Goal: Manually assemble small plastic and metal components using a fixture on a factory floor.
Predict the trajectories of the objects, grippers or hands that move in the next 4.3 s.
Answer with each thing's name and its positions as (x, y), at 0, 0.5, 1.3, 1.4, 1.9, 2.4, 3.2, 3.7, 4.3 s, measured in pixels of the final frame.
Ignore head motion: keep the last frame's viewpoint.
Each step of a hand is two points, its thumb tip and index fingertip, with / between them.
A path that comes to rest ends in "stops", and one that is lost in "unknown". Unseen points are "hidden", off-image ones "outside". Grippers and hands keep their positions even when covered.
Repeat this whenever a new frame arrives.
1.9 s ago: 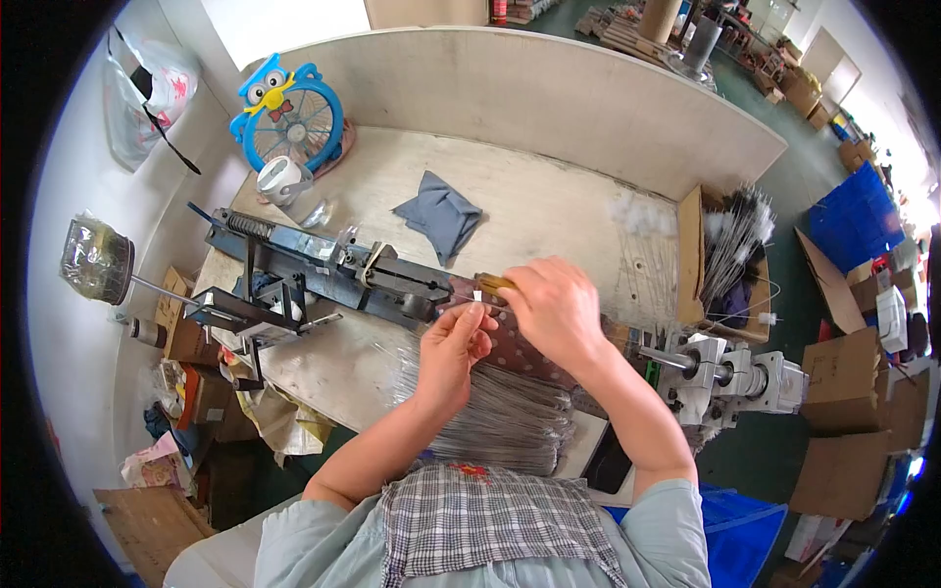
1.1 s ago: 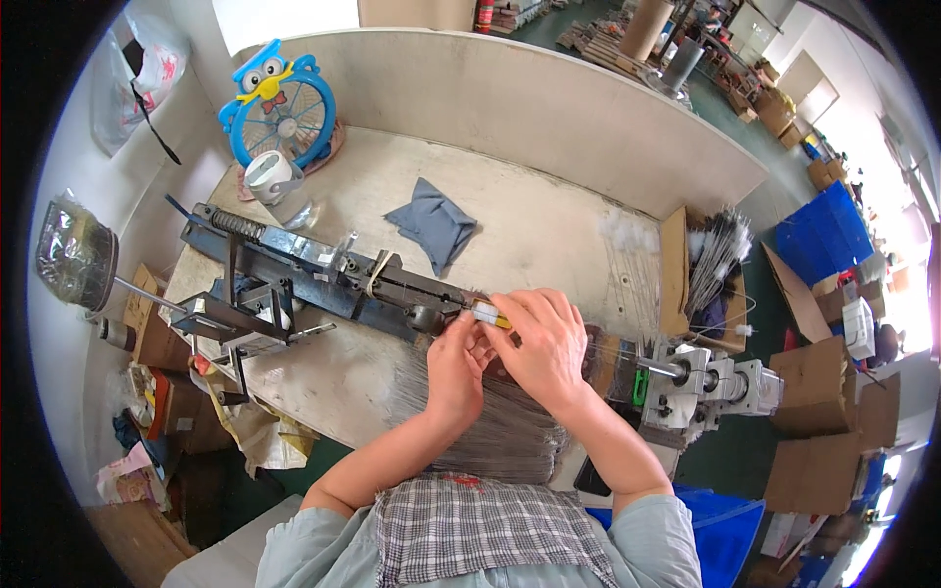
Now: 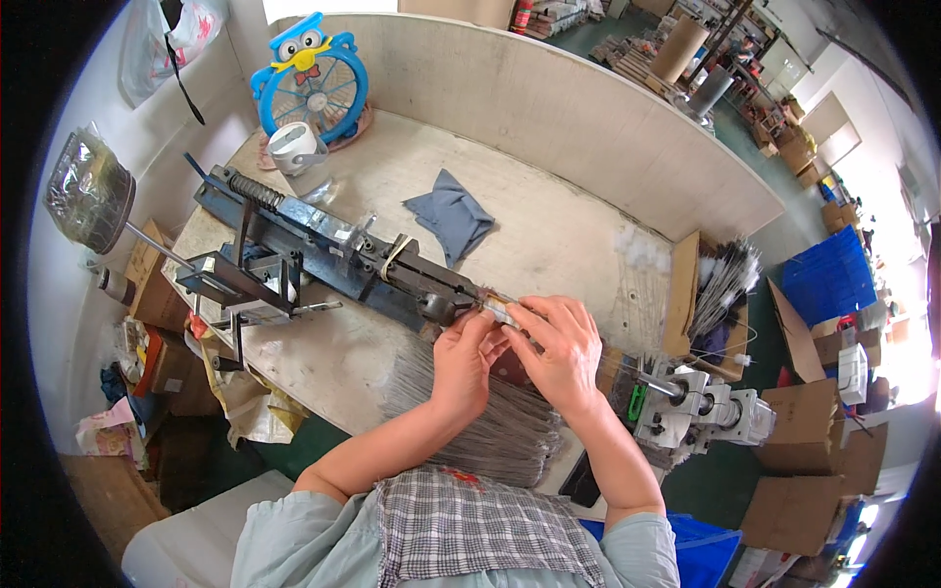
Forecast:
white-bristled wire brush: (498, 312) (505, 308) (522, 315) (522, 315) (522, 315) (522, 315) (506, 330) hidden hidden
white-handled clamp lever: hidden hidden (479, 349) (479, 349) (479, 349) (477, 357) (409, 320) stops
thin metal wire: hidden hidden hidden hidden (532, 428) (556, 417) (726, 377) (599, 286) (584, 296)
left hand: (489, 315)/(493, 311) (488, 311)/(497, 305) (395, 335)/(404, 325) (287, 331)/(306, 330) (239, 340)/(256, 339) (481, 322)/(498, 338) (602, 361)/(607, 347) (614, 342)/(628, 314) (631, 347)/(617, 361)
right hand: (517, 330)/(517, 309) (521, 334)/(525, 309) (567, 403)/(570, 393) (568, 430)/(571, 418) (604, 445)/(598, 438) (607, 440)/(605, 430) (738, 402)/(733, 391) (702, 328)/(691, 317) (618, 319)/(609, 306)

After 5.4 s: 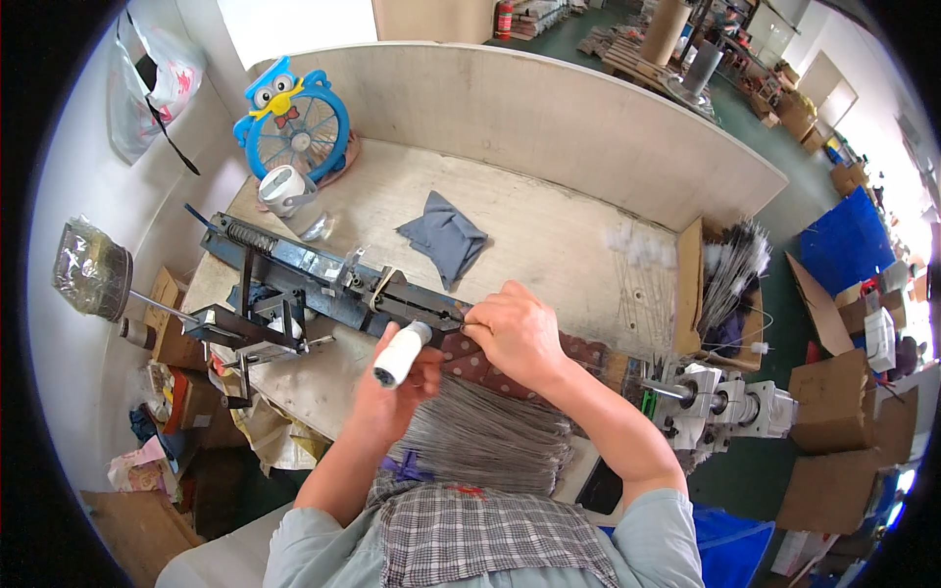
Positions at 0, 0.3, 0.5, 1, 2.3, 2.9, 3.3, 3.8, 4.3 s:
small yellow bristle clip: (486, 343) (486, 343) (486, 343) (481, 359) (554, 358) (500, 340) (497, 336) (485, 326) hidden
white-bristled wire brush: hidden hidden hidden hidden (541, 342) (486, 331) (478, 328) (485, 332) (487, 335)
white-handled clamp lever: (400, 354) (468, 373) (462, 375) stops
thin metal wire: (566, 357) (585, 365) (558, 352) (558, 352) (558, 352) hidden hidden hidden hidden
left hand: (394, 332)/(431, 353) (476, 364)/(454, 377) (472, 357)/(476, 361) (332, 346)/(343, 352) (530, 351)/(538, 353) (481, 340)/(493, 347) (455, 329)/(484, 325) (482, 338)/(486, 331) (475, 338)/(482, 330)
right hand: (471, 330)/(476, 326) (484, 333)/(485, 324) (513, 376)/(508, 359) (491, 367)/(493, 358) (570, 362)/(567, 349) (511, 335)/(513, 327) (487, 345)/(493, 320) (511, 350)/(506, 333) (502, 351)/(501, 325)

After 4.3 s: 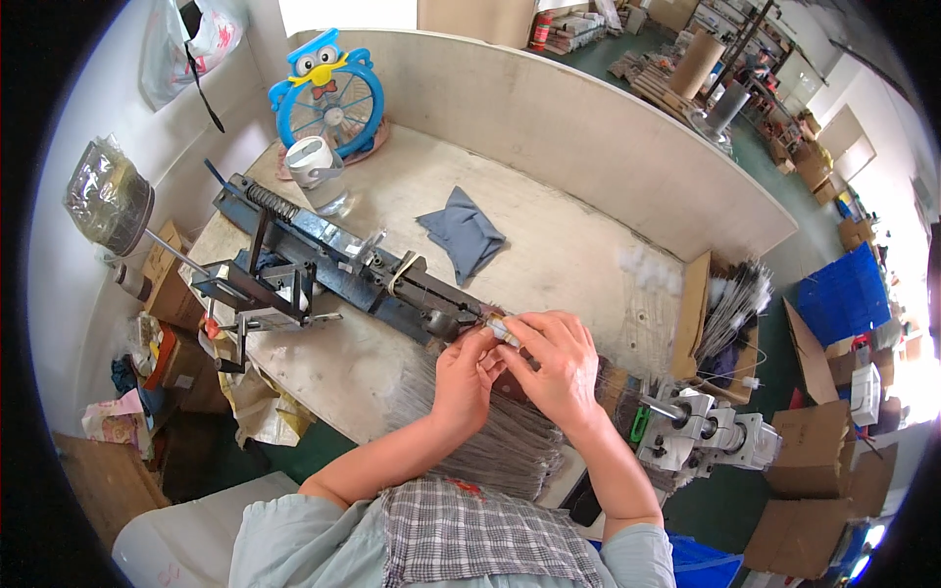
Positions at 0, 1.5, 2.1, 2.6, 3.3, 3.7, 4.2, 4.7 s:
white bottle lid with grey handle: (310, 159) (310, 159) (310, 159) (310, 159) (339, 158) (352, 158) stops
metal cutter lever with tape-wrapped weight: (110, 197) (110, 197) (110, 197) (110, 197) (149, 171) (130, 189) (108, 189) (104, 179)
left hand: (487, 334)/(494, 328) (457, 322)/(487, 328) (459, 320)/(503, 327) (264, 355)/(271, 353) (272, 365)/(276, 367) (296, 387)/(290, 374) stops
right hand: (512, 350)/(515, 325) (509, 346)/(515, 324) (543, 369)/(549, 353) (507, 423)/(507, 410) (367, 187)/(370, 168) (355, 207)/(384, 186) (356, 210)/(368, 186) (358, 211)/(368, 172)

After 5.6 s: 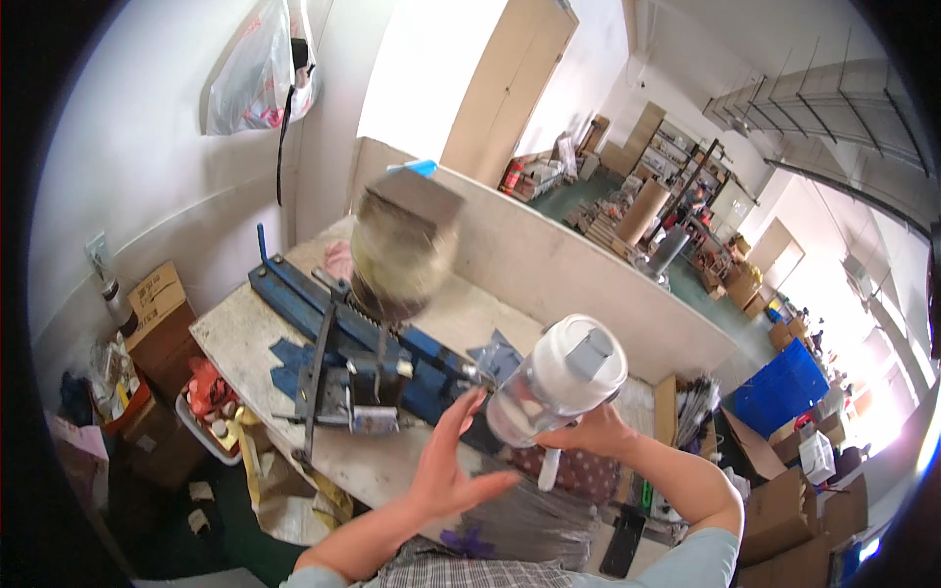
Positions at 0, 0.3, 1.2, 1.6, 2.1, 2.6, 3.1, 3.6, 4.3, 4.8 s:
clear plastic water bottle: (529, 404) (538, 510) (550, 543) outside outside outside outside outside outside outside
white bottle lid with grey handle: (579, 362) (545, 481) (686, 479) (608, 518) (578, 521) hidden hidden hidden hidden hidden
left hand: (513, 476)/(475, 398) (551, 533)/(512, 463) (545, 578)/(526, 501) outside/(562, 539) outside/(514, 579) outside outside outside outside outside/(464, 587)
right hand: (538, 447)/(543, 369) (554, 540)/(546, 460) (731, 473)/(674, 405) (659, 495)/(597, 471) (622, 511)/(557, 487) (555, 525)/(520, 529) (540, 516)/(504, 512) (538, 516)/(499, 506) (545, 524)/(496, 506) (552, 528)/(497, 509)

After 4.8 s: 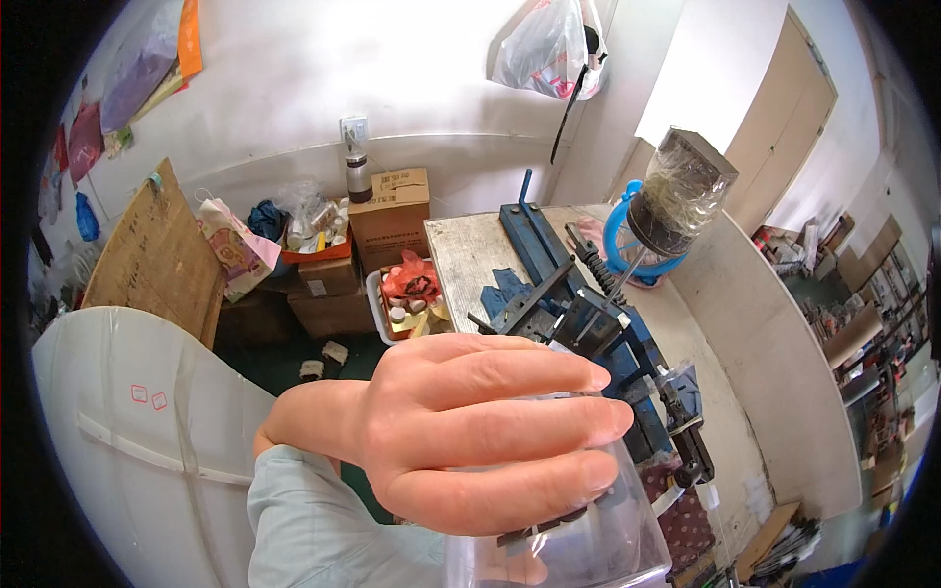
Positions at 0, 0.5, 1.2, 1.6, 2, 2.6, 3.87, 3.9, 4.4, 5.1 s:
white-handled clamp lever: (666, 501) (666, 501) (666, 501) (666, 501) (666, 501) (666, 501) (666, 501) (666, 501) (693, 512) (691, 506)
clear plastic water bottle: (559, 532) (562, 531) (566, 524) (571, 517) (559, 508) (529, 472) (459, 247) (453, 242) (460, 233) (436, 222)
white bottle lid with grey handle: hidden hidden hidden hidden hidden (604, 480) (469, 222) (462, 217) (452, 213) (441, 208)
left hand: (568, 528)/(608, 452) (576, 538)/(612, 471) (573, 546)/(624, 449) (594, 533)/(639, 464) (568, 450)/(600, 413) (519, 516)/(540, 430) (446, 260)/(430, 232) (444, 256)/(429, 232) (451, 243)/(435, 227) (425, 232)/(407, 213)
right hand: (618, 556)/(588, 512) (615, 549)/(589, 508) (636, 559)/(606, 507) (657, 554)/(629, 496) (682, 541)/(655, 479) (587, 518)/(644, 419) (607, 533)/(621, 519) (618, 533)/(631, 524) (664, 537)/(677, 518) (676, 528)/(697, 510)

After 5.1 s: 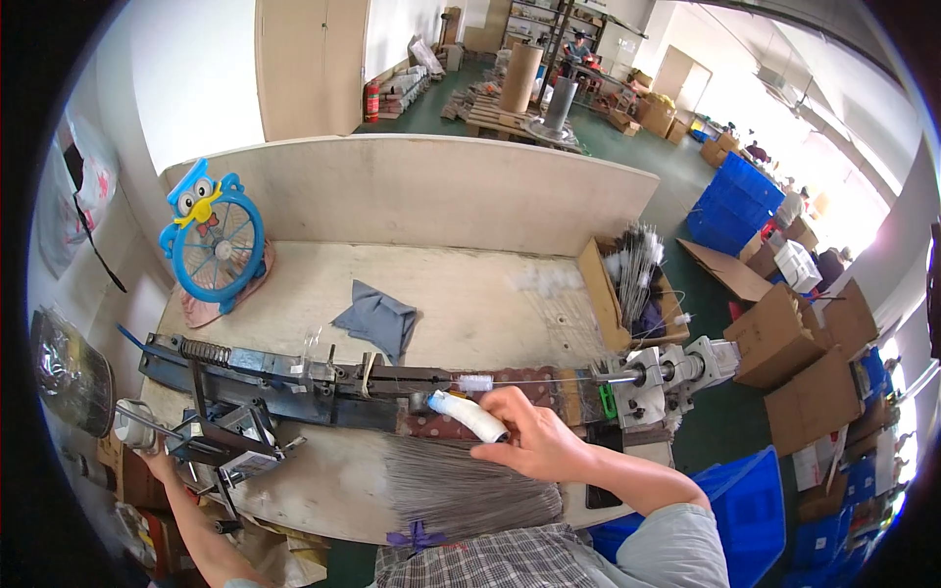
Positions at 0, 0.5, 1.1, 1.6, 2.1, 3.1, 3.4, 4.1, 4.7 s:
white-bristled wire brush: (475, 382) (472, 357) (469, 335) hidden hidden hidden hidden hidden hidden
white-handled clamp lever: (470, 416) (441, 432) (404, 436) (404, 436) (404, 436) (404, 436) (387, 425) (432, 424) (450, 430)
thin metal wire: hidden hidden hidden (518, 443) (565, 400) (548, 389) (537, 387) hidden hidden
left hand: (154, 436)/(135, 440) (182, 526)/(173, 522) (486, 478)/(486, 470) (493, 465)/(492, 458) (504, 462)/(503, 450) (454, 420)/(489, 435) (383, 409)/(419, 443) (460, 430)/(445, 428) (262, 507)/(248, 504)
right hand: (479, 452)/(482, 410) (461, 450)/(442, 424) (567, 360)/(568, 359) (549, 435)/(550, 429) (630, 355)/(620, 352) (480, 400)/(476, 392) (444, 392)/(447, 386) (473, 420)/(462, 406) (458, 403)/(454, 389)

